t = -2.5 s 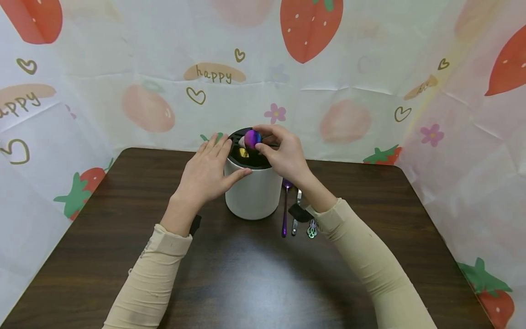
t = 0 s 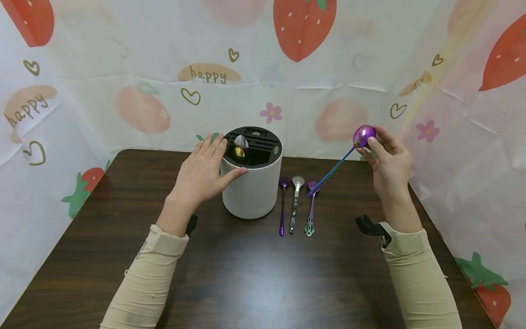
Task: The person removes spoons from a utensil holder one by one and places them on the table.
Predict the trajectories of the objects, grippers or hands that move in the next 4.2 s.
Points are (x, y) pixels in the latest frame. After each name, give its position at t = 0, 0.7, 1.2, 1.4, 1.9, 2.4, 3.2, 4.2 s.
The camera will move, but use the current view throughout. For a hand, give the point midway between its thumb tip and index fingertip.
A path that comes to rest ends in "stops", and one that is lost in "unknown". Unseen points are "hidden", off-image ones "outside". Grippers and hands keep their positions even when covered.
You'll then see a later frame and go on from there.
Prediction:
iridescent spoon with blue handle: (342, 161) (334, 198) (329, 204) (329, 206) (328, 208) (328, 208) (328, 217) (328, 217)
right hand: (359, 133) (334, 165) (328, 173) (327, 176) (327, 180) (329, 180) (317, 152) (245, 142)

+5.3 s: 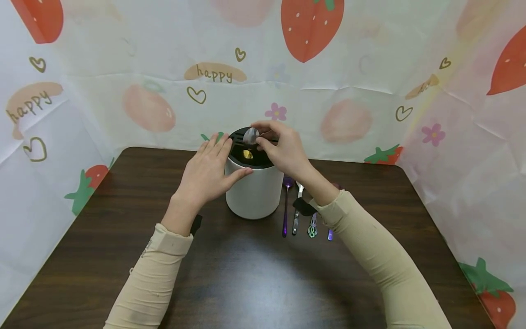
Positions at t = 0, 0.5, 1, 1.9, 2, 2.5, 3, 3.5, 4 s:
silver spoon with pink handle: (250, 140) (258, 140) (270, 132) (357, 165) (360, 174) (358, 205) (350, 209) (348, 212) (348, 213)
right hand: (252, 136) (264, 126) (289, 113) (374, 138) (372, 145) (357, 173) (345, 180) (343, 185) (346, 187)

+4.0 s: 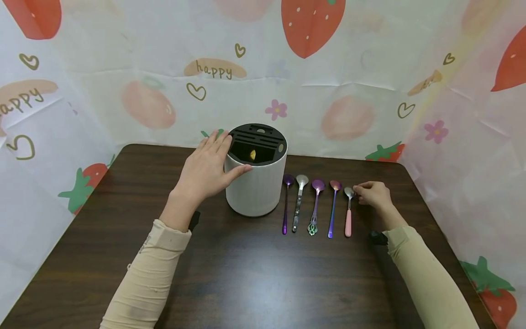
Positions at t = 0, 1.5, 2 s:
silver spoon with pink handle: (348, 211) (348, 191) (348, 191)
right hand: (346, 185) (270, 151) (252, 152)

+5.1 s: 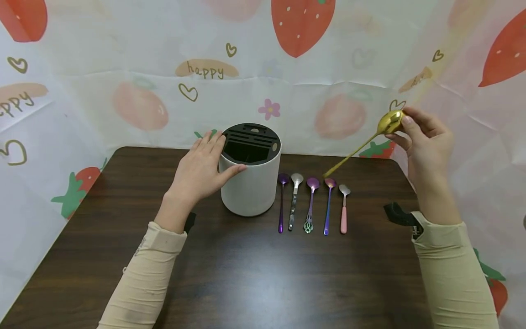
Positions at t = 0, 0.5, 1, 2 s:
gold spoon: (362, 147) (376, 185) (367, 205) (358, 213)
right hand: (387, 116) (380, 149) (363, 169) (353, 182)

